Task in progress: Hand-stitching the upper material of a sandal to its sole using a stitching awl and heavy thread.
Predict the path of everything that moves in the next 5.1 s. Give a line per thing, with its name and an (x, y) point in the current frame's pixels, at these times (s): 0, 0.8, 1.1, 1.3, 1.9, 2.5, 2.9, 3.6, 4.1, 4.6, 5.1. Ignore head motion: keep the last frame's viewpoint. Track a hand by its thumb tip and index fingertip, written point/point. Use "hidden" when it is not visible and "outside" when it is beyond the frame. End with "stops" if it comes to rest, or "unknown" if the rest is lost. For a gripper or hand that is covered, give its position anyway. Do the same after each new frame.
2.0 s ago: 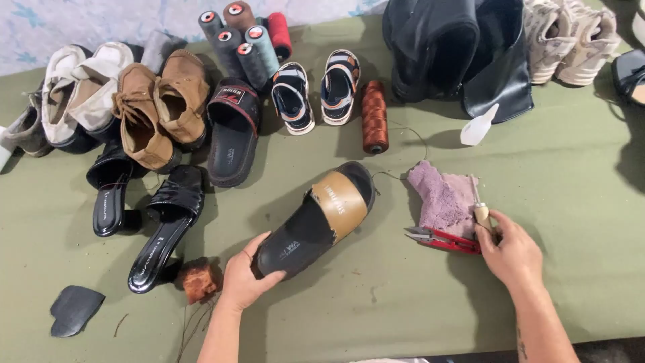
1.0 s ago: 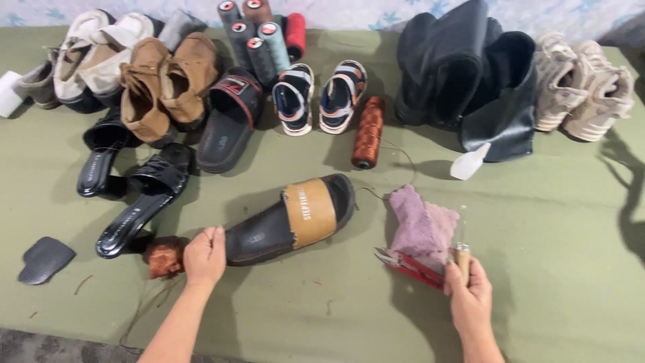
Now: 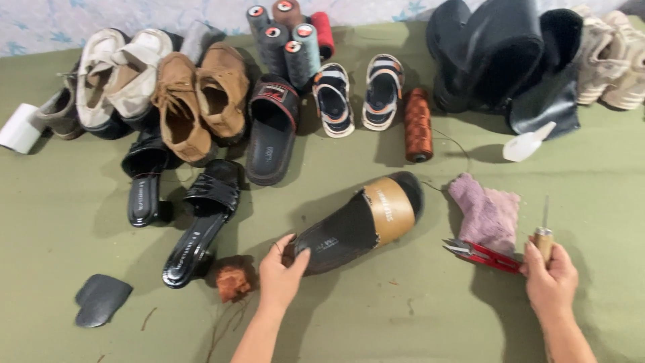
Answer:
black slide sandal with tan strap: (357, 225) (406, 255) (408, 254) (407, 253) (418, 250) (419, 251) (418, 250) (422, 248) (421, 242) (421, 243) (421, 254)
wooden-handled stitching awl: (543, 240) (539, 242) (530, 242) (527, 242) (441, 268) (389, 271) (389, 270) (376, 263) (364, 260) (360, 253) (381, 284)
loose length of brown thread: (227, 325) (227, 325) (227, 325) (227, 325) (227, 325) (227, 325) (227, 325) (227, 325) (227, 325) (227, 325) (265, 329)
left hand: (305, 252)/(295, 237) (344, 244)/(350, 239) (348, 251)/(343, 241) (349, 254)/(343, 243) (344, 256)/(341, 236) (344, 259)/(345, 241) (350, 259)/(345, 242) (352, 257)/(345, 249) (349, 258)/(344, 251) (349, 254)/(341, 242) (303, 253)/(302, 266)
right hand: (531, 246)/(529, 244) (532, 251)/(530, 242) (524, 250)/(525, 239) (523, 251)/(526, 238) (444, 285)/(448, 256) (397, 286)/(387, 259) (398, 283)/(387, 258) (392, 281)/(373, 259) (382, 286)/(366, 256) (369, 264)/(357, 245) (390, 291)/(374, 271)

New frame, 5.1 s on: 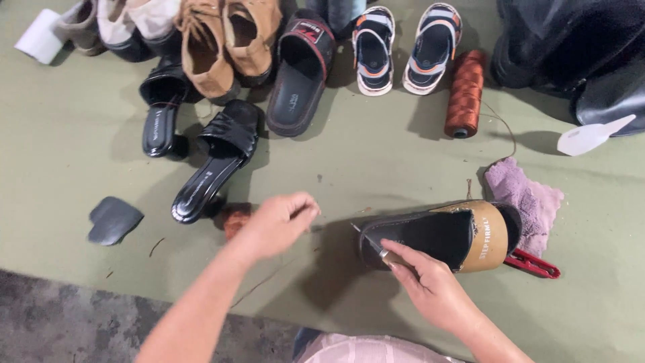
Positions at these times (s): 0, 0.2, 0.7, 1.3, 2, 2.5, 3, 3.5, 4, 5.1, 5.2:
black slide sandal with tan strap: (439, 236) (440, 239) (443, 246) (441, 239) (442, 238) (442, 238) (437, 241) (424, 253) (419, 260) stops
wooden-handled stitching awl: (389, 258) (386, 258) (388, 263) (387, 256) (387, 258) (389, 258) (393, 264) (402, 291) (401, 303) stops
loose length of brown thread: (264, 277) (274, 216) (316, 183) (354, 154) (356, 158) (355, 161) (356, 166) (350, 192) (350, 192) (335, 195) (334, 195)
left hand: (314, 211)/(310, 224) (312, 140)/(304, 153) (343, 48)/(321, 74) (330, 228)/(351, 198) (342, 231)/(356, 198) (337, 222)/(354, 211) (328, 227)/(338, 215) (346, 283)/(346, 222) (380, 310)/(390, 251) (375, 312)/(376, 238) (377, 327)/(376, 234)
right hand: (397, 266)/(384, 243) (390, 268)/(384, 244) (394, 272)/(388, 246) (397, 265)/(384, 244) (397, 265)/(384, 246) (399, 264)/(385, 246) (408, 271)/(389, 252) (411, 308)/(393, 271) (408, 325)/(389, 285) stops

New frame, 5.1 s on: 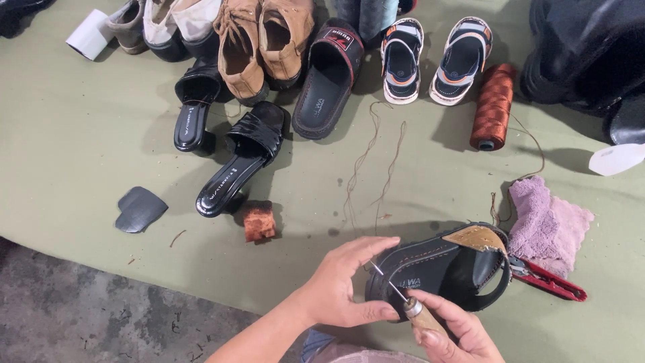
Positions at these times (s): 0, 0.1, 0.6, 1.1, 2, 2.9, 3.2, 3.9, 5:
black slide sandal with tan strap: (438, 269) (437, 269) (439, 264) (448, 270) (452, 270) (454, 269) (453, 270) (451, 269) (425, 315)
wooden-handled stitching awl: (417, 313) (414, 312) (385, 282) (384, 274) (389, 277) (391, 276) (390, 276) (396, 277) outside
loose length of brown thread: (366, 192) (364, 193) (363, 191) (364, 191) (364, 188) (365, 189) (366, 189) (355, 228) (355, 228)
left hand: (396, 315)/(399, 242) (396, 331)/(397, 238) (359, 253)/(362, 232) (359, 248)/(349, 233) (349, 240)/(350, 231) (357, 238)/(355, 243) (356, 238)/(354, 243) (348, 238)/(346, 230) outside/(399, 355)
right hand: (422, 334)/(406, 294) (422, 334)/(406, 294) (393, 296)/(379, 271) (387, 289)/(382, 261) (391, 296)/(387, 264) (393, 295)/(389, 264) (392, 295)/(388, 263) (400, 295)/(393, 264) outside

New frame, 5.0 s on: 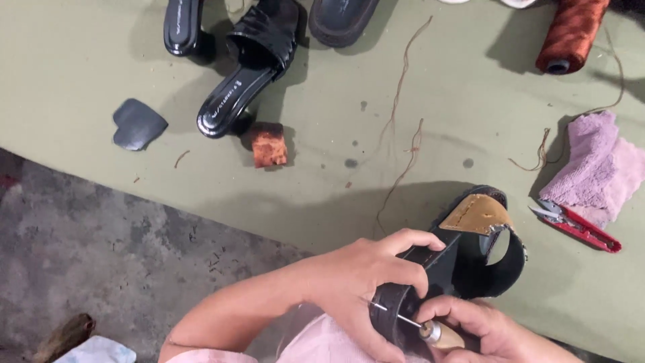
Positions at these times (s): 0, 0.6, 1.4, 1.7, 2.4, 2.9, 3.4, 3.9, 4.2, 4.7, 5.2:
black slide sandal with tan strap: (450, 264) (444, 266) (442, 265) (430, 259) (439, 187) (437, 186) (439, 184) (442, 185) (449, 184) stops
wooden-handled stitching awl: (435, 333) (441, 333) (457, 331) (475, 336) (509, 261) (531, 244) (536, 253) stops
loose length of brown thread: (395, 161) (395, 161) (383, 172) (392, 168) (386, 158) (386, 158) (386, 158) (380, 163) (384, 243) (408, 256) (415, 255)
left hand: (397, 359)/(416, 302) (390, 359)/(399, 303) (388, 355)/(395, 305) (373, 346)/(374, 294) (368, 247)/(394, 195) (348, 233)/(343, 219) (355, 245)/(344, 223) (382, 253)/(365, 211) (379, 241)/(365, 202) (380, 237)/(359, 204) (380, 236)/(365, 202)
right hand: (437, 348)/(417, 331) (449, 357)/(423, 329) (455, 353)/(440, 319) (489, 352)/(460, 330) (500, 280)/(508, 251) (524, 248)/(548, 231) (378, 229)/(384, 221) (380, 260)/(388, 263) (407, 261)/(412, 269) (425, 292)/(445, 300) (441, 297)/(431, 292)

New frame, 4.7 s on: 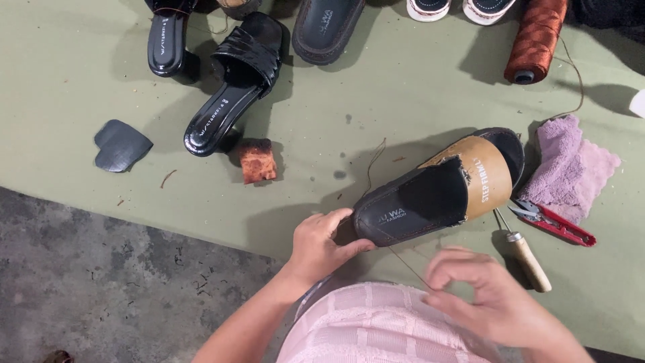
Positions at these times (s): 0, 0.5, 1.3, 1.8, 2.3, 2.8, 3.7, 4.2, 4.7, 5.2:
black slide sandal with tan strap: (437, 192) (439, 190) (446, 191) (448, 191) (449, 192) (451, 190) (456, 196) (455, 192) stops
loose length of brown thread: (403, 262) (409, 261) (416, 278) (461, 245) (444, 292) (477, 247) (477, 269) (493, 259) (503, 252) (381, 225)
left hand: (373, 246)/(351, 215) (373, 245)/(356, 213) (380, 250)/(361, 218) (381, 247)/(359, 219) (380, 244)/(362, 218) (385, 248)/(353, 242) (380, 226)/(346, 243) (377, 230)/(363, 234) (361, 229)/(360, 216) (338, 223)/(335, 217)
right hand: (422, 297)/(441, 303) (436, 300)/(426, 297) (429, 334)/(479, 281) (548, 310)/(511, 261) (477, 345)/(543, 305) (567, 260)/(567, 287) (603, 311)/(639, 320) unknown

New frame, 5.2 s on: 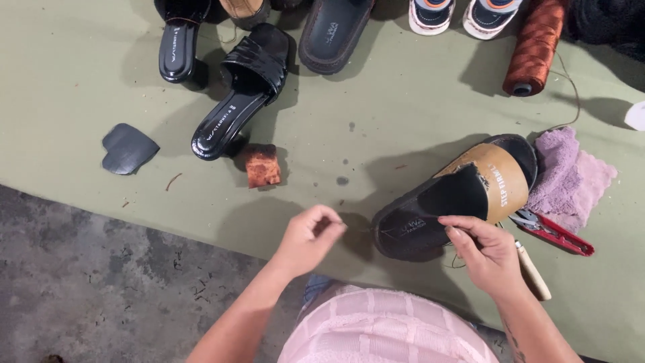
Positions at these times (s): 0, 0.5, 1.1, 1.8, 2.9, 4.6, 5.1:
loose length of brown thread: (385, 231) (381, 231) (357, 216) (334, 214) (428, 252) (332, 222) (316, 216)
left hand: (342, 229)/(339, 223) (361, 232)/(361, 238) (312, 197)/(310, 201) (273, 200)/(256, 182) (403, 216)/(401, 218) (246, 222)/(250, 227) (150, 181)/(153, 187)
right hand: (453, 230)/(442, 221) (417, 229)/(409, 220) (406, 226)/(404, 215) (431, 229)/(423, 219) (524, 325)/(520, 328) (559, 221)/(552, 234) unknown

